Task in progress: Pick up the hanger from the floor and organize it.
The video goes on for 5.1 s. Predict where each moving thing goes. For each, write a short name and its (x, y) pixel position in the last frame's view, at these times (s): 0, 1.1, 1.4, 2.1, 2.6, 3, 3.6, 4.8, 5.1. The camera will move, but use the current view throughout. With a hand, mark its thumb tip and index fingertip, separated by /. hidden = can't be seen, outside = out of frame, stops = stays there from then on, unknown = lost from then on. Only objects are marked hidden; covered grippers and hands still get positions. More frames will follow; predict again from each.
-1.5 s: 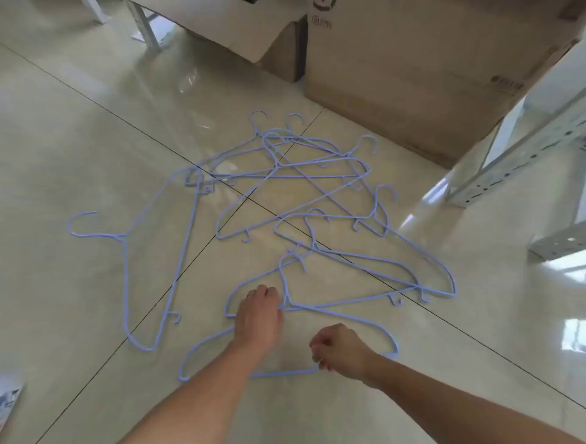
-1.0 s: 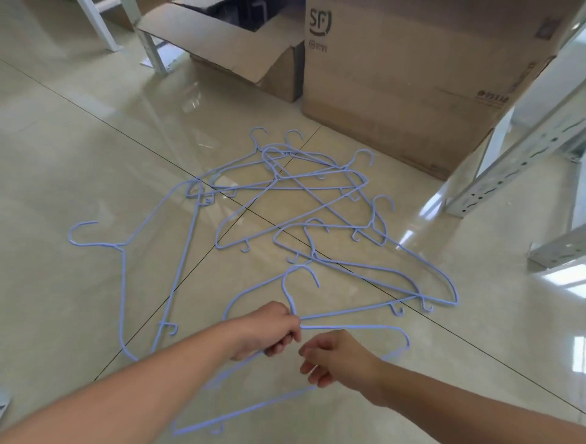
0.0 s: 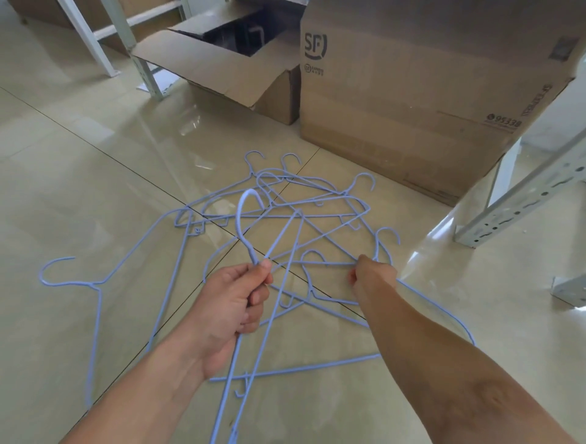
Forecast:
blue plastic hanger: (255, 316) (292, 344) hidden hidden hidden hidden hidden hidden hidden
blue plastic hanger: (368, 295) (308, 347) hidden hidden hidden hidden hidden hidden hidden
blue plastic hanger: (311, 341) (311, 341) (311, 341) (334, 380) (292, 376) (235, 322) hidden hidden hidden
blue plastic hanger: (282, 232) (282, 232) (282, 232) (282, 232) (282, 232) (282, 232) (282, 232) (258, 269) hidden
stack of blue hangers: hidden hidden (278, 346) (232, 374) (261, 363) (229, 325) (201, 272) (240, 258) (232, 259)
left hand: (270, 262)/(269, 282) (299, 264)/(311, 270) (284, 264)/(297, 271) (236, 289)/(251, 286) (274, 284)/(288, 287) (243, 258)/(259, 257) (208, 201)/(217, 203) (231, 194)/(239, 198) (230, 193)/(235, 197)
right hand: (363, 262)/(361, 266) (307, 283)/(292, 296) (296, 279)/(282, 293) (306, 337)/(308, 346) (299, 305)/(287, 314) (252, 252)/(239, 272) (285, 222)/(281, 223) (229, 209)/(226, 222) (237, 209)/(230, 219)

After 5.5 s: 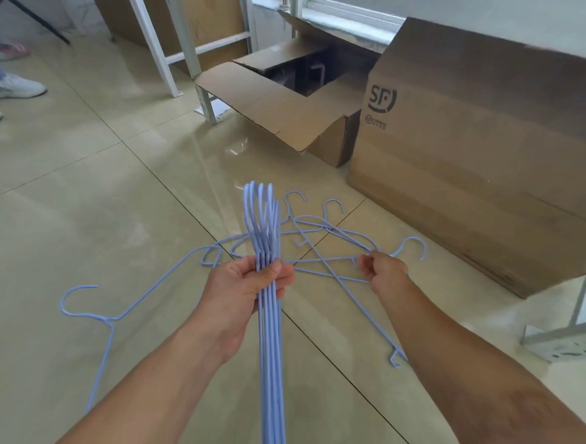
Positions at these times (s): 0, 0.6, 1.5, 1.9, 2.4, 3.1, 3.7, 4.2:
blue plastic hanger: (366, 281) (373, 290) (270, 361) hidden hidden hidden hidden hidden
blue plastic hanger: (318, 255) (318, 255) (318, 255) (318, 255) (319, 260) (357, 289) (358, 296) (382, 281)
blue plastic hanger: (293, 244) (293, 244) (293, 244) (293, 244) (293, 245) (332, 298) (350, 312) (350, 312)
stack of blue hangers: (270, 330) (266, 322) (257, 368) (239, 371) (194, 332) (181, 345) (201, 351) (197, 354)
left hand: (279, 266)/(282, 264) (278, 270)/(280, 270) (248, 279)/(264, 276) (249, 294)/(264, 289) (208, 269)/(216, 269) (193, 277)/(201, 276) (216, 287)/(225, 285) (216, 285)/(224, 282)
right hand: (369, 255)/(373, 255) (385, 255)/(384, 252) (246, 288)/(243, 301) (230, 309)/(217, 303) (286, 263)/(284, 256) (350, 324)/(341, 326) (322, 277)/(333, 283) (336, 243)/(334, 255)

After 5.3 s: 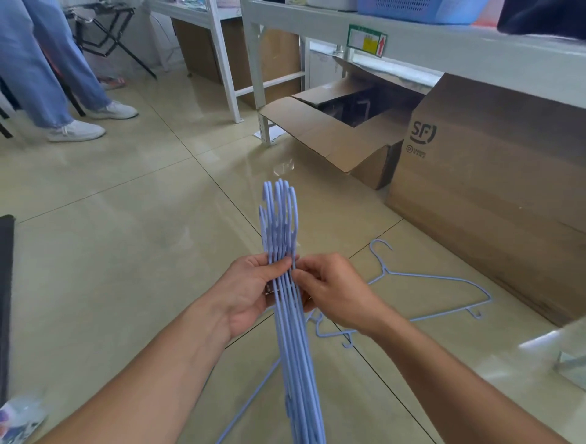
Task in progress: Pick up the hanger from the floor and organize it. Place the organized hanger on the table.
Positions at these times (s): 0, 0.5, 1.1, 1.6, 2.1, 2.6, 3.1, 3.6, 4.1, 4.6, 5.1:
blue plastic hanger: (394, 300) (394, 300) (395, 301) (408, 297) (313, 342) hidden hidden hidden hidden hidden hidden
blue plastic hanger: (252, 346) (252, 346) (252, 346) (252, 346) (252, 346) (252, 346) (246, 370) (250, 355) (201, 365) hidden hidden
stack of blue hangers: (290, 330) (291, 341) (283, 322) (280, 328) (293, 342) (232, 353) (130, 375) (110, 387) (163, 374) (171, 375) (204, 357)
left hand: (293, 261)/(301, 266) (302, 283)/(311, 283) (299, 281)/(304, 283) (298, 281)/(303, 283) (307, 281)/(309, 282) (250, 282)/(254, 283) (149, 301)/(162, 298) (130, 313)/(141, 308) (180, 303)/(188, 294) (199, 300)/(204, 295) (232, 309)/(237, 306)
right hand: (295, 270)/(292, 287) (288, 292)/(277, 290) (368, 276)/(376, 286) (381, 281)/(379, 291) (312, 305)/(308, 307) (250, 318)/(246, 326) (222, 342)/(230, 353) (225, 342)/(220, 349) (189, 305)/(173, 307) (200, 312)/(185, 311) (245, 284)/(235, 243)

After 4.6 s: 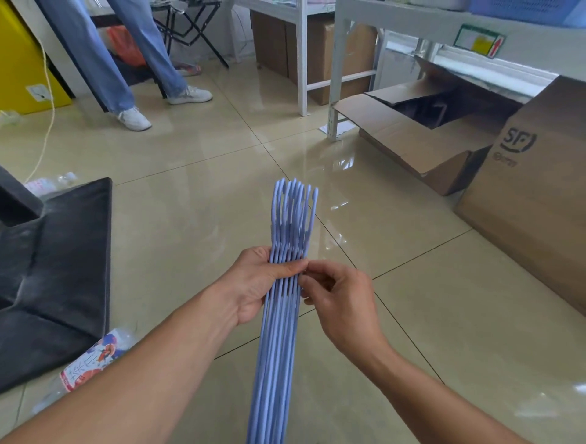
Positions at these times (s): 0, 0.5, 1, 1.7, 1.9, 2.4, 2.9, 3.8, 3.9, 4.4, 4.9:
stack of blue hangers: (280, 325) (311, 315) (335, 313) (370, 291) (368, 280) (364, 283) (374, 257) hidden hidden hidden hidden
left hand: (311, 265)/(307, 263) (353, 275)/(356, 273) (373, 274)/(375, 273) (359, 276)/(364, 231) (312, 274)/(331, 243) (299, 249)/(326, 237) (317, 222)/(335, 218) unknown
right hand: (306, 277)/(295, 273) (339, 261)/(335, 222) (384, 237)/(363, 227) (428, 240)/(414, 239) (424, 238)/(417, 242) (416, 247)/(415, 253) (436, 227)/(426, 231) unknown

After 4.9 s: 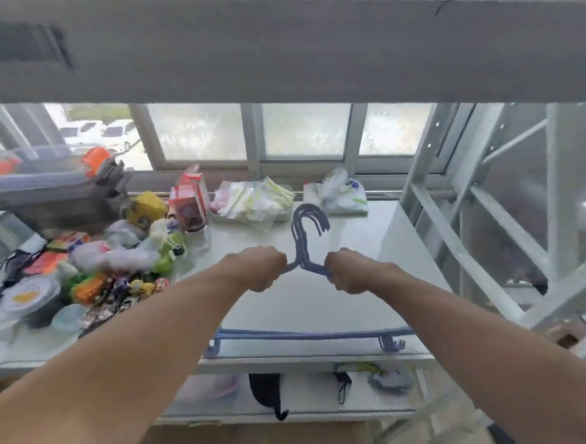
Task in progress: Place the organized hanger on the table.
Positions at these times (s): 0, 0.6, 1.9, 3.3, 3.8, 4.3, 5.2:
left hand: (265, 270)/(273, 274) (273, 283)/(273, 280) (292, 249)/(292, 242) unknown
right hand: (339, 274)/(335, 276) (331, 282)/(329, 280) (330, 274)/(323, 274) (327, 280)/(331, 275) (323, 283)/(325, 278) (321, 281)/(318, 275) (322, 277)/(321, 273)

